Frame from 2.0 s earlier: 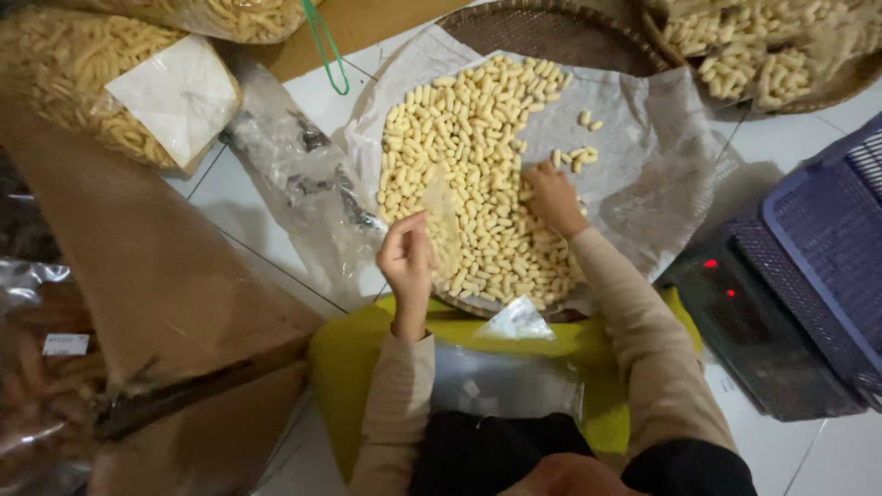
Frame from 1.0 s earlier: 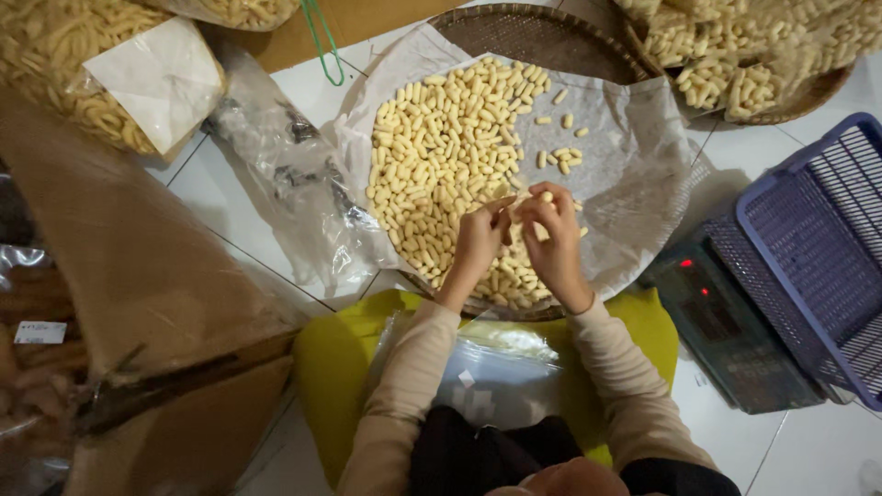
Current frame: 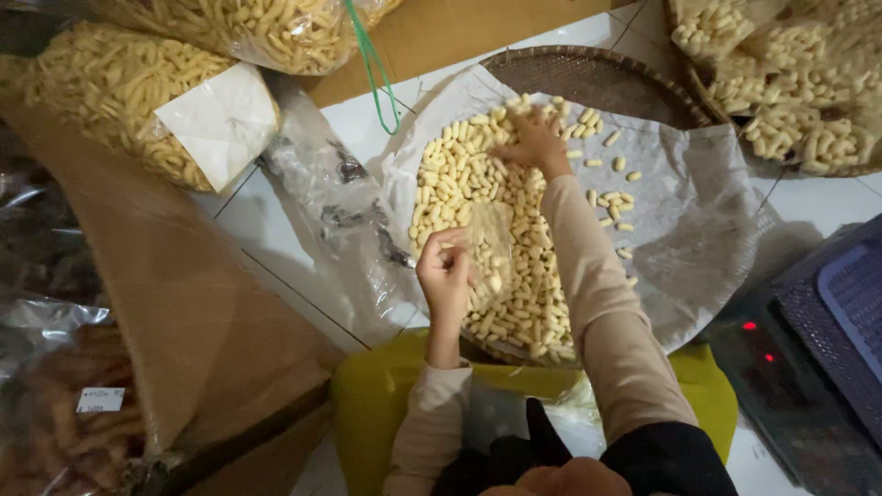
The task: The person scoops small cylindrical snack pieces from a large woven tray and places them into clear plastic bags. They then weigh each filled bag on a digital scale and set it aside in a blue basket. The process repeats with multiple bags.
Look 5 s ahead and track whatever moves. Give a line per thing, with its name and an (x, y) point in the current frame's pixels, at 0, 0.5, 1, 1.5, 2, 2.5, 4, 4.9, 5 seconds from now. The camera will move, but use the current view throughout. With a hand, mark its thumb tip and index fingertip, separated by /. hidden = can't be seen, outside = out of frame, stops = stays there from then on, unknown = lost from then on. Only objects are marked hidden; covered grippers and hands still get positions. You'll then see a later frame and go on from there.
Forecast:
clear plastic bag of snacks: (488, 258) (529, 278) (582, 279) (544, 276) (538, 261) (567, 266) (570, 268) (536, 263) (543, 271)
left hand: (464, 250)/(463, 234) (510, 256)/(514, 248) (567, 260)/(570, 249) (517, 262)/(524, 251) (539, 280)/(515, 224) (551, 278)/(551, 245) (532, 273)/(542, 252) (504, 263)/(514, 249) (516, 271)/(524, 251)
right hand: (494, 155)/(505, 118) (549, 243)/(556, 218) (582, 290)/(590, 264) (531, 282)/(549, 285) (568, 264)/(566, 238) (592, 268)/(606, 236) (628, 259)/(642, 233) (565, 252)/(562, 234) (580, 252)/(582, 234)

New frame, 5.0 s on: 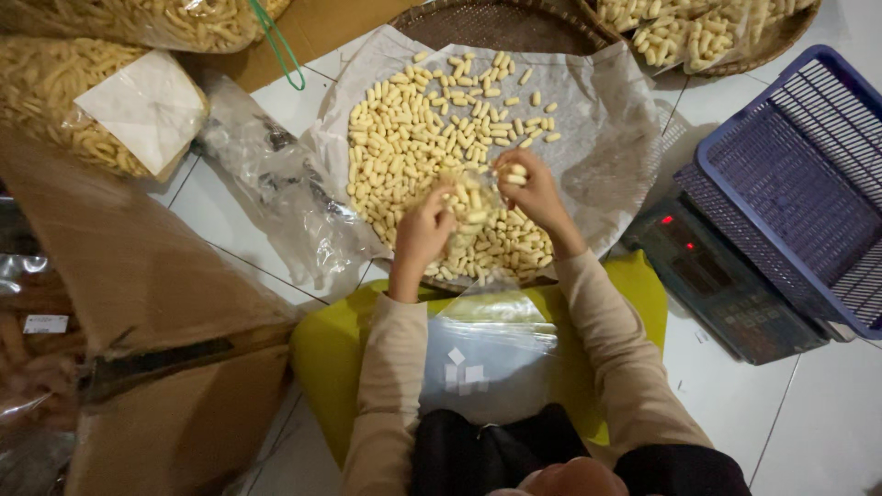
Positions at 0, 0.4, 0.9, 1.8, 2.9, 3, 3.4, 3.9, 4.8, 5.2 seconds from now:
clear plastic bag of snacks: (470, 205) (485, 211) (488, 211) (460, 191) (474, 208) (468, 201) (481, 185) (471, 184) (467, 196) (482, 194)
left hand: (445, 209)/(450, 191) (468, 223)/(467, 198) (465, 215)/(471, 214) (443, 199)/(451, 201) (468, 205)/(467, 183) (478, 219)/(450, 166) (493, 225)/(456, 162) (467, 203)/(453, 177) (454, 225)/(447, 217) (465, 227)/(462, 218)
right hand: (504, 186)/(501, 169) (487, 220)/(477, 190) (505, 214)/(484, 210) (500, 218)/(504, 204) (472, 232)/(470, 218) (479, 208)/(483, 200) (496, 175)/(490, 181) (504, 181)/(501, 170) (500, 188)/(496, 171) (485, 203)/(476, 182)

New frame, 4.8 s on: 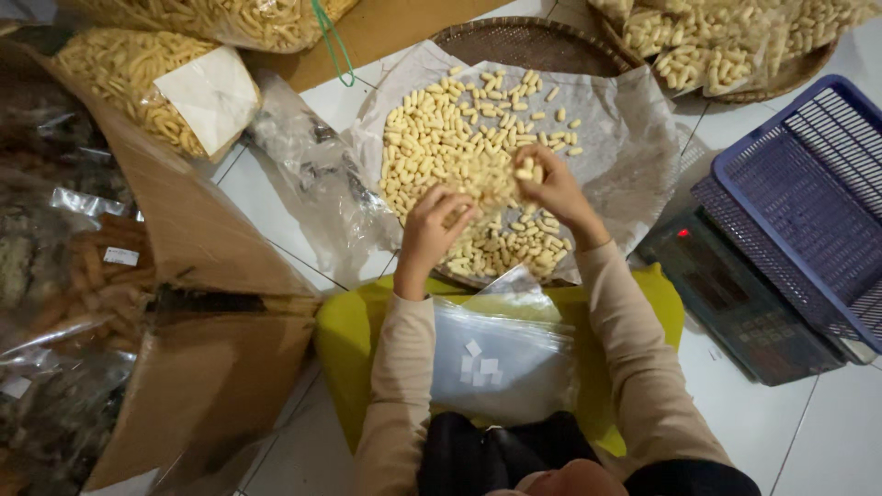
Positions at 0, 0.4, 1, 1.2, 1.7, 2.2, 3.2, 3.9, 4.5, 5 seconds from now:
clear plastic bag of snacks: (488, 186) (502, 186) (494, 185) (495, 190) (492, 193) (497, 187) (489, 185) (475, 187) (491, 189) (509, 218)
left hand: (474, 213)/(468, 204) (484, 216)/(482, 207) (478, 212)/(481, 202) (479, 214)/(482, 204) (481, 219)/(483, 209) (480, 214)/(483, 203) (474, 211)/(474, 200) (461, 200)/(455, 192) (487, 220)/(483, 209) (507, 252)/(505, 245)
right hand: (519, 185)/(517, 169) (504, 192)/(498, 171) (503, 254)/(497, 240) (524, 222)/(522, 215) (513, 185)/(506, 165) (490, 252)/(489, 240) (540, 177)/(548, 160) (502, 213)/(503, 208) (502, 175)/(505, 162) (526, 219)/(529, 208)

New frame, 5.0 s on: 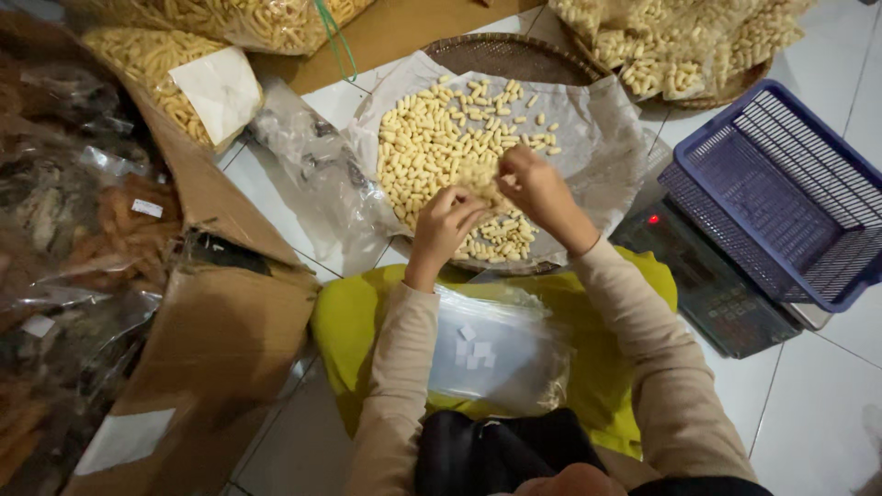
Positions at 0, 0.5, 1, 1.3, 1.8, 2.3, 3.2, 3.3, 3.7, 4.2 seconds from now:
clear plastic bag of snacks: (485, 183) (487, 188) (489, 182) (559, 178) (777, 189) (770, 193) stops
left hand: (482, 210)/(480, 202) (472, 206)/(471, 198) (480, 207)/(478, 201) (464, 223)/(466, 209) (448, 232)/(451, 226) (453, 233)/(457, 226) stops
right hand: (500, 183)/(503, 174) (493, 177)/(495, 168) (511, 206)/(522, 204) (631, 176)/(612, 170) (791, 217)/(793, 212) (557, 205)/(559, 196) (753, 185)/(753, 180) (738, 184)/(736, 182) (781, 192)/(800, 189) (814, 191)/(820, 198)

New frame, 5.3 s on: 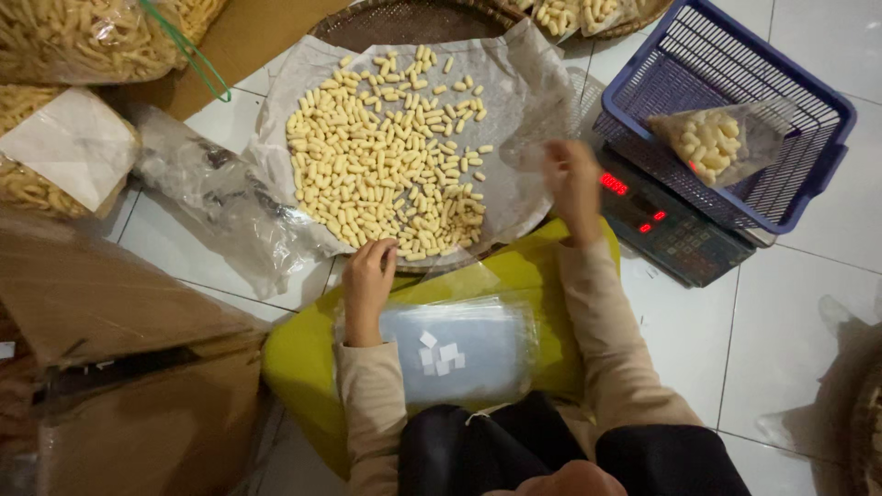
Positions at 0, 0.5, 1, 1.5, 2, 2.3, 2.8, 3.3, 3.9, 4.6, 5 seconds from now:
right hand: (551, 161)/(553, 148) (683, 138)/(694, 128) (746, 121)/(753, 130) (552, 150)/(559, 148) (617, 205)/(617, 200) (595, 257)/(596, 259) (656, 203)/(656, 199) (738, 132)/(744, 118) (691, 140)/(707, 128) (768, 128)/(763, 139) (774, 127)/(764, 146)

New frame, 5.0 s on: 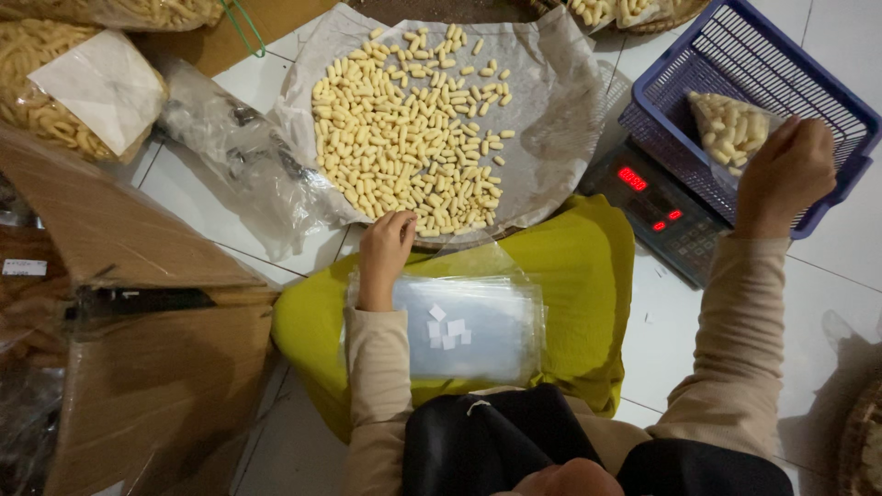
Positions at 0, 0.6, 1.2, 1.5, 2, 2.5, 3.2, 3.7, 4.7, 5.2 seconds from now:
right hand: (800, 130)/(787, 149) (775, 129)/(757, 146) (638, 149)/(639, 138) (714, 140)/(723, 138) (714, 133)/(733, 131) (543, 180)/(541, 171) (730, 190)/(735, 188) (760, 191)/(780, 178) (818, 123)/(804, 139) (769, 120)/(773, 133)

